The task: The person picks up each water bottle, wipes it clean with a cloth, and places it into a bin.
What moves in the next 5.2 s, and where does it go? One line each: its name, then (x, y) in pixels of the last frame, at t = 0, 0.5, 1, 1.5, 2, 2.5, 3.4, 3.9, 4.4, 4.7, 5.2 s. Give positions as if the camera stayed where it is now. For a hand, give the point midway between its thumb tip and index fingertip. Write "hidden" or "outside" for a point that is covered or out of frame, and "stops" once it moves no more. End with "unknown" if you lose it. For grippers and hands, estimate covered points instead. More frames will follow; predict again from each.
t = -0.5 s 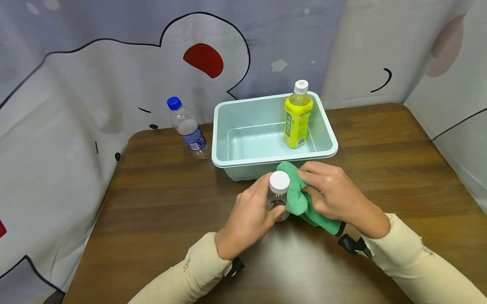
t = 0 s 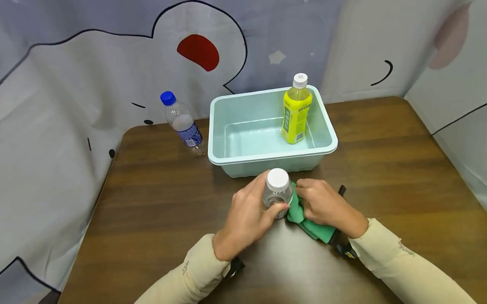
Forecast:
clear bottle with white cap: (277, 195) (273, 196) (268, 194) (269, 192) (268, 193) (267, 190) stops
green cleaning cloth: (306, 219) (310, 207) (296, 194) (299, 211) (301, 220) (296, 192) (299, 216) (302, 217) (294, 200) (295, 210) (299, 222)
left hand: (279, 189) (270, 190) (270, 187) (272, 188) (267, 188) (267, 183) (268, 187) (262, 187) (267, 184) (266, 185) (262, 189)
right hand: (303, 199) (297, 187) (287, 173) (300, 191) (295, 200) (283, 174) (296, 196) (292, 197) (281, 178) (293, 189) (291, 203)

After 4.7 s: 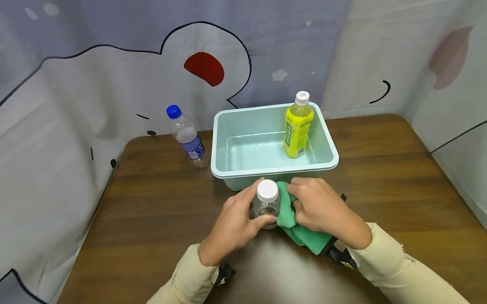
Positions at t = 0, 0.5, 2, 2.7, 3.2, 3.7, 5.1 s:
clear bottle with white cap: (267, 205) (267, 206) (270, 209) (268, 183) (268, 165) (271, 150) (274, 123)
green cleaning cloth: (298, 224) (301, 236) (311, 228) (329, 225) (331, 225) (333, 226) (335, 225)
left hand: (268, 197) (265, 202) (273, 203) (270, 182) (269, 163) (271, 147) (275, 119)
right hand: (295, 202) (292, 216) (305, 208) (325, 203) (328, 201) stops

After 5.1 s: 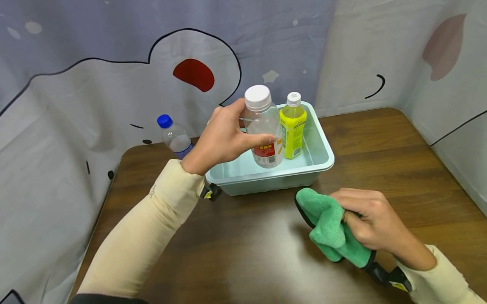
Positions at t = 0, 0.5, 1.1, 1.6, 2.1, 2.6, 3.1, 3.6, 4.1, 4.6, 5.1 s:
Pepsi bottle with blue cap: (178, 144) (178, 144) (178, 144) (178, 144) (178, 144) (178, 144) (178, 144) (178, 144) (180, 147) (175, 151) (168, 164)
green cleaning cloth: (332, 229) (332, 230) (331, 231) (333, 232) (330, 233) (329, 236) (329, 242) (325, 245) (323, 242) stops
left hand: (266, 123) (266, 118) (267, 118) (266, 125) (262, 129) (257, 129) (230, 114) (182, 110) (180, 132) (176, 137) (172, 150)
right hand: (327, 205) (327, 206) (326, 208) (328, 210) (325, 211) (325, 213) (323, 218) (319, 221) stops

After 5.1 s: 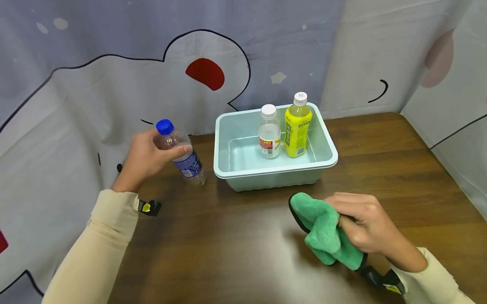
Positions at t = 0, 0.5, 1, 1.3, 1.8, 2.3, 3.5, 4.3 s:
Pepsi bottle with blue cap: (182, 155) (187, 173) (210, 189) (232, 195) (260, 198) (281, 193) (287, 194) (287, 193)
green cleaning cloth: (325, 231) (325, 229) (324, 223) (321, 220) (312, 206) (306, 190) (313, 214) (310, 234)
left hand: (184, 143) (188, 163) (211, 179) (233, 188) (265, 193) (283, 189) (291, 188) (290, 186)
right hand: (323, 209) (323, 207) (322, 202) (320, 200) (314, 188) (307, 174) (316, 196) (303, 215)

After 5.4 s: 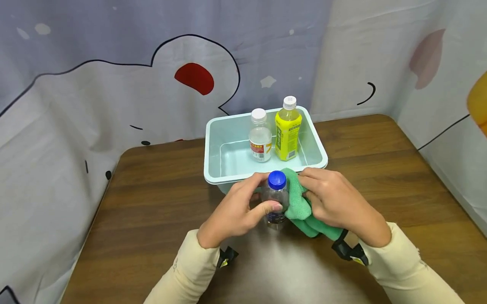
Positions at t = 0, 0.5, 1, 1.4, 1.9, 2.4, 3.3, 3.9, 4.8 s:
Pepsi bottle with blue cap: (275, 201) (275, 201) (273, 202) (272, 203) (272, 205) (273, 206) (271, 205) (273, 205) (247, 167)
green cleaning cloth: (303, 209) (299, 235) (301, 232) (302, 204) (299, 224) (300, 241) (293, 203) (299, 236) (308, 223)
left hand: (277, 192) (274, 192) (271, 190) (276, 192) (274, 197) (273, 197) (275, 197) (277, 198) (244, 163)
right hand: (301, 190) (297, 213) (294, 211) (298, 186) (301, 206) (298, 220) (288, 185) (298, 216) (303, 203)

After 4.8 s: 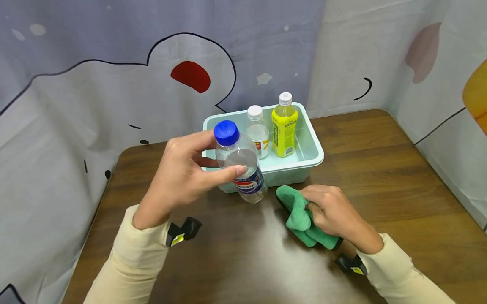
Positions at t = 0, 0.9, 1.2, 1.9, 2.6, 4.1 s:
Pepsi bottle with blue cap: (241, 163) (217, 123) (221, 121) (224, 121) (228, 129) (226, 132)
green cleaning cloth: (304, 219) (305, 218) (306, 218) (306, 215) (307, 214) (313, 206)
left hand: (239, 158) (215, 110) (219, 107) (220, 109) (224, 115) (214, 102)
right hand: (299, 198) (305, 199) (305, 199) (306, 196) (308, 194) (317, 196)

